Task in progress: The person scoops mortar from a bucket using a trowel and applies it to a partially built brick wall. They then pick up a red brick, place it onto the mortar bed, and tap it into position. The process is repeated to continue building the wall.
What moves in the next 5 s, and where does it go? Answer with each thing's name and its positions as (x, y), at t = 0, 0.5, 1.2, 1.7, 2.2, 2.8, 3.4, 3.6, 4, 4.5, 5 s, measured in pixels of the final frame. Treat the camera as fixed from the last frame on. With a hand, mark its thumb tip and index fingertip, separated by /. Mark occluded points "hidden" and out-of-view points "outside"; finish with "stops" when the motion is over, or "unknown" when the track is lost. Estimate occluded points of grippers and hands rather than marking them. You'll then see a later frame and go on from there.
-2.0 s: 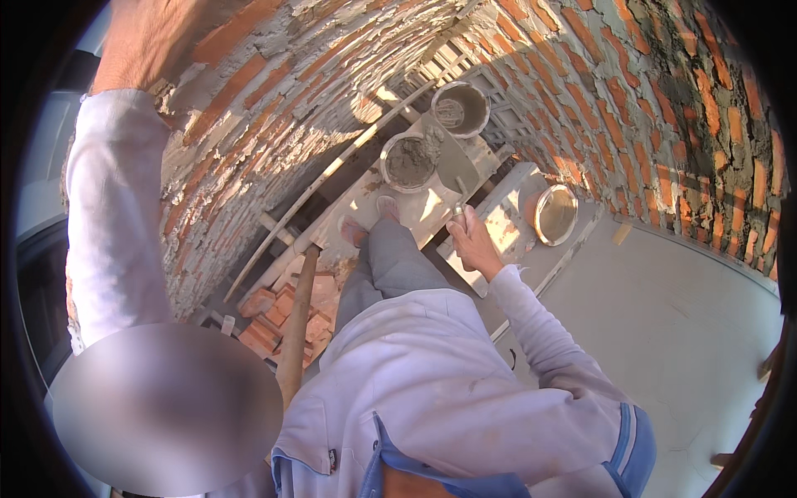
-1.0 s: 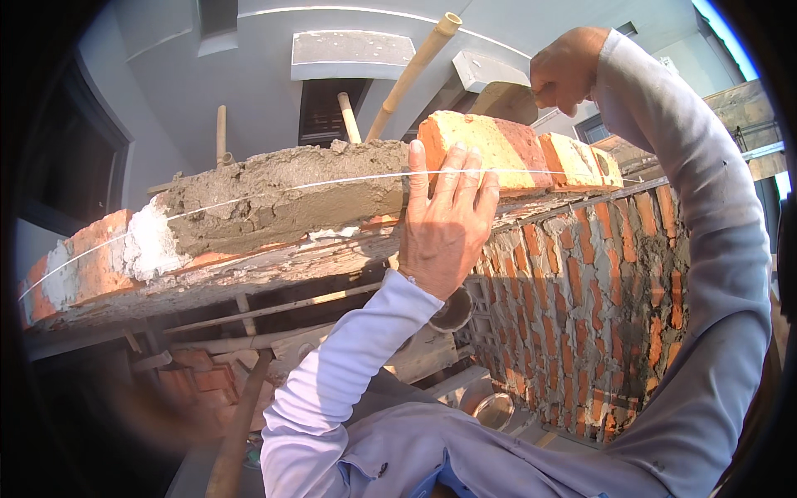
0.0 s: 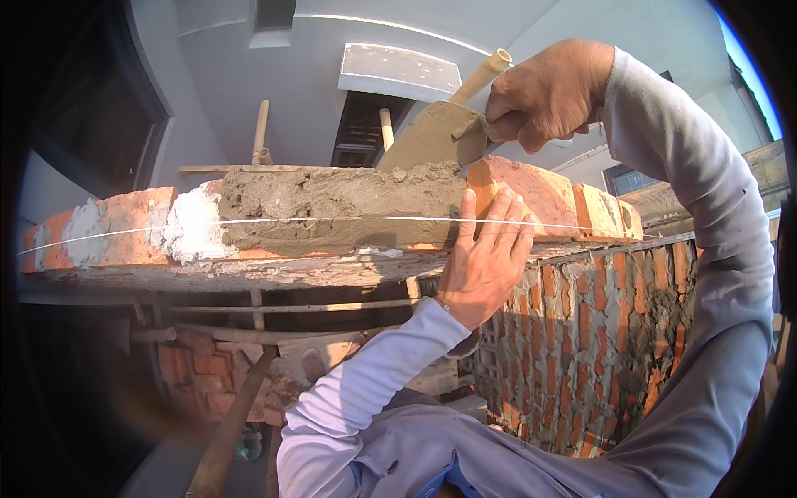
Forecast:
steel masonry trowel with wooden handle: (451, 134) (461, 128) (527, 312) (527, 300) (527, 280) (382, 250) (305, 242) (294, 238) (347, 263) (419, 256) (380, 262)
left hand: (515, 256)/(527, 223) (515, 280)/(534, 244) (514, 245)/(530, 217) (531, 273)/(531, 236) (404, 448)/(421, 434) (373, 418)/(374, 411) (356, 404)/(355, 399) (353, 402)/(352, 397) (355, 401)/(356, 396) (350, 399)/(349, 395) (349, 398)/(350, 396)
right hand: (544, 143)/(545, 135) (597, 163)/(564, 148) (529, 346)/(506, 347) (338, 321)/(345, 298) (510, 355)/(532, 321) (361, 355)/(382, 315) (305, 352)/(325, 303) (303, 348)/(318, 297) (349, 379)/(364, 335) (469, 361)/(466, 311) (474, 349)/(444, 291)

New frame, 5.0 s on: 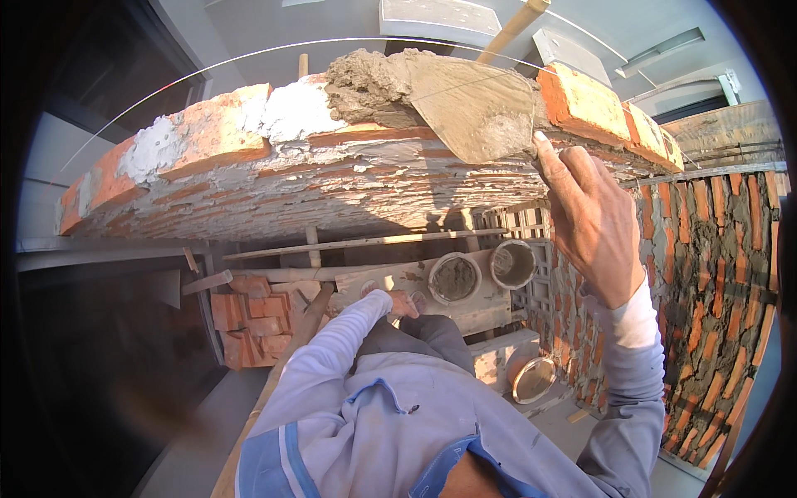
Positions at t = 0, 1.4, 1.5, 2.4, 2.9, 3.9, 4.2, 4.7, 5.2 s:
steel masonry trowel with wooden handle: (489, 121) (410, 55) (400, 61) (379, 134) (279, 130) (483, 303) (458, 286) (455, 301) (529, 411)
left hand: (416, 317)/(415, 317) (418, 316)/(410, 314) (420, 314)/(410, 312) (409, 324)/(405, 319) (405, 330)/(405, 331) (388, 375)/(380, 356) (378, 365)/(369, 345) (366, 353)/(360, 335) (433, 335)/(431, 329)
right hand: (568, 201)/(545, 138) (474, 144)/(468, 121) (466, 130)/(472, 124) (442, 223)/(443, 198) (344, 161)/(343, 128) (483, 323)/(488, 320) (457, 301)/(458, 303) (446, 311)/(445, 315) (503, 404)/(499, 407)

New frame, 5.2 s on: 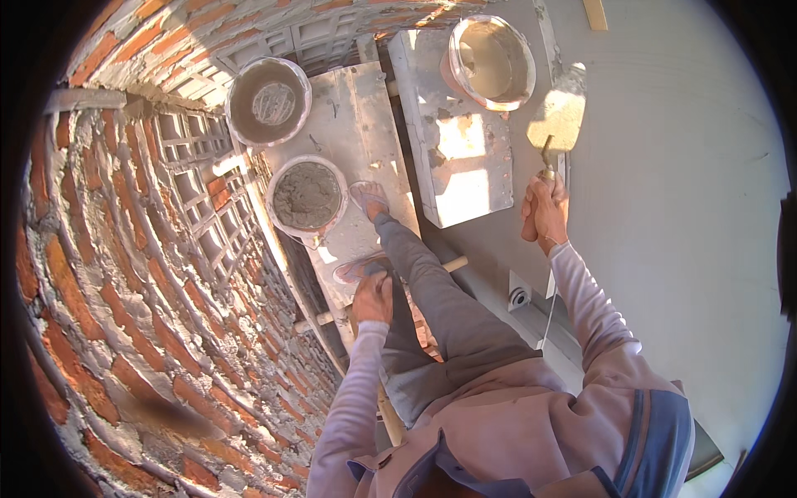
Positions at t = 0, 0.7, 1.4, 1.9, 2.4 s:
steel masonry trowel with wooden handle: (557, 122) (488, 227) (486, 222) (460, 228) (440, 233)
small water scoop: hidden (447, 64) (464, 67) (303, 257) (302, 265)
left hand: (389, 283)/(381, 278) (450, 60)/(449, 59) (460, 61)/(443, 50) (283, 253)/(285, 249) (282, 261)/(283, 258)
right hand: (528, 180)/(529, 185) (468, 267)/(469, 271) (473, 268)/(473, 271) (457, 279)/(459, 281) (444, 285)/(444, 283)

